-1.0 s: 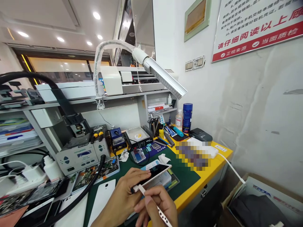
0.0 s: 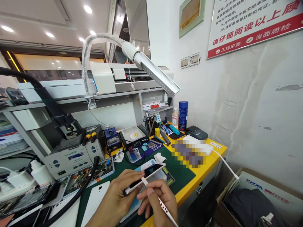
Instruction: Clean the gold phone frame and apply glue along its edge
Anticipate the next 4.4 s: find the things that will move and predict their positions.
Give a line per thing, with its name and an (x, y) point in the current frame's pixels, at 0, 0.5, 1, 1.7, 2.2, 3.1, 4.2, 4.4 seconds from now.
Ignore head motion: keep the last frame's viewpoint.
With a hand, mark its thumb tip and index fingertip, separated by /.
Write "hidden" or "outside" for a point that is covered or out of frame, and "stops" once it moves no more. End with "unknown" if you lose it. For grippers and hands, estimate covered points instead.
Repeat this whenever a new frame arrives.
gold phone with white front: (145, 177) (145, 177) (144, 177) (145, 177) (145, 176) (129, 162) (131, 163) hidden
thin perforated metal pry tool: (160, 202) (166, 200) (168, 197) (171, 196) (174, 190) (171, 153) hidden hidden
left hand: (139, 185)/(148, 175) (139, 184)/(148, 175) (139, 184)/(148, 175) (140, 185)/(148, 175) (140, 185)/(148, 174) (127, 169)/(128, 160) (127, 167)/(129, 163) unknown
right hand: (149, 183)/(146, 189) (152, 181)/(148, 186) (155, 180)/(151, 184) (157, 178)/(154, 182) (162, 172)/(159, 177) (168, 148)/(169, 158) (150, 146)/(150, 143) (149, 144)/(149, 142)

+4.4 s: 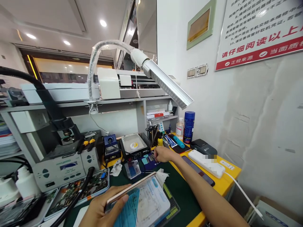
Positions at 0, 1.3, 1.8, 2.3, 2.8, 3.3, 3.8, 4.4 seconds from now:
razor blade: (154, 152) (161, 184) (159, 188) (156, 191) (152, 194) (148, 198) (145, 202) (141, 207)
right hand: (150, 157)/(150, 154) (163, 183)/(159, 182) (160, 186)/(157, 183) (158, 189)/(155, 185) (153, 193)/(150, 187) (149, 198)/(147, 190) (146, 204)/(143, 195) (140, 207)/(138, 199)

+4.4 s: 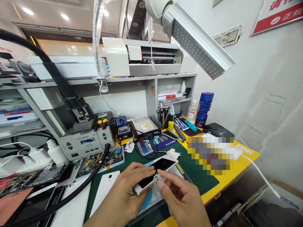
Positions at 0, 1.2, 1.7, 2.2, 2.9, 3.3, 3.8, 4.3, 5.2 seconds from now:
gold phone with white front: (155, 173) (151, 169) (153, 166) (151, 167) (149, 168) (152, 165) (151, 166) (152, 170) (152, 172)
razor blade: (157, 179) (158, 177) (180, 154) (172, 158) (166, 139) (163, 134) (175, 138) (176, 156) (174, 156)
left hand: (150, 185)/(162, 172) (147, 175)/(154, 165) (149, 170)/(151, 163) unknown
right hand: (158, 179)/(153, 172) (162, 181)/(154, 172) (186, 155)/(179, 152) (179, 158)/(172, 153) (168, 138)/(166, 135) (163, 130)/(163, 130) (178, 135)/(175, 133) (179, 153)/(174, 151) (176, 155)/(172, 152)

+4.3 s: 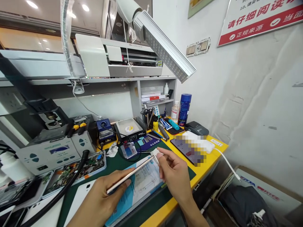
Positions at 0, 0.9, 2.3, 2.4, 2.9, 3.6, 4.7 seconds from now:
razor blade: (156, 155) (154, 156) (147, 163) stops
right hand: (158, 152)/(156, 150) (156, 155)/(153, 152) (148, 162)/(145, 159) (148, 162)/(145, 159) (147, 161)/(144, 157) stops

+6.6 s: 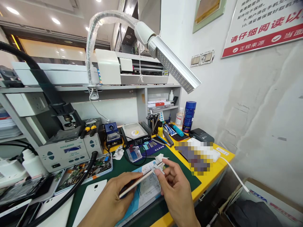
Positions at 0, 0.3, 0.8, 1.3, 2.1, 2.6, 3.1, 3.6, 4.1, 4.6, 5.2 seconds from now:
razor blade: (155, 168) (153, 170) (154, 172) (155, 173) (161, 163) (161, 162) (161, 162) (157, 168) (145, 177) (136, 183) (131, 187)
left hand: (134, 190)/(146, 173) (134, 190)/(147, 174) (136, 190)/(147, 175) (136, 188)/(146, 175) (136, 189)/(146, 175) (137, 188)/(147, 175) (137, 188)/(147, 175) (136, 190)/(147, 175) (134, 190)/(148, 175) (129, 194)/(145, 175) (129, 193)/(145, 175)
right hand: (158, 169)/(161, 161) (156, 170)/(159, 165) (156, 171)/(157, 171) (157, 169)/(158, 185) (162, 164)/(164, 180) (162, 164)/(164, 180) (161, 164)/(164, 180) (156, 168)/(160, 184) (145, 176)/(151, 192) (135, 184)/(141, 199) (128, 187)/(136, 202)

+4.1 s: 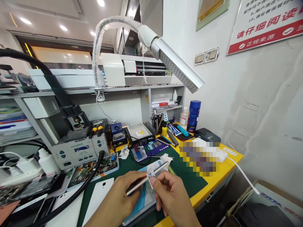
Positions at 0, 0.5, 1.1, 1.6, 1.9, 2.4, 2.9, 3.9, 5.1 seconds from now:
razor blade: (151, 176) (142, 182) (137, 185) (132, 188) (131, 188) (131, 189) (131, 189) (130, 188) (137, 188)
left hand: (140, 188)/(154, 174) (135, 192)/(151, 174) (136, 191)/(150, 174) (130, 198)/(148, 176) (130, 199)/(148, 176) (129, 200)/(148, 175) (128, 199)/(148, 176) (131, 197)/(148, 174) (139, 192)/(150, 176)
right hand: (150, 175)/(157, 191) (141, 182)/(147, 197) (134, 185)/(143, 199) (131, 190)/(138, 203) (131, 189)/(137, 202) (131, 190)/(137, 203) (130, 189)/(137, 203) (130, 188)/(138, 202) (135, 190)/(137, 209)

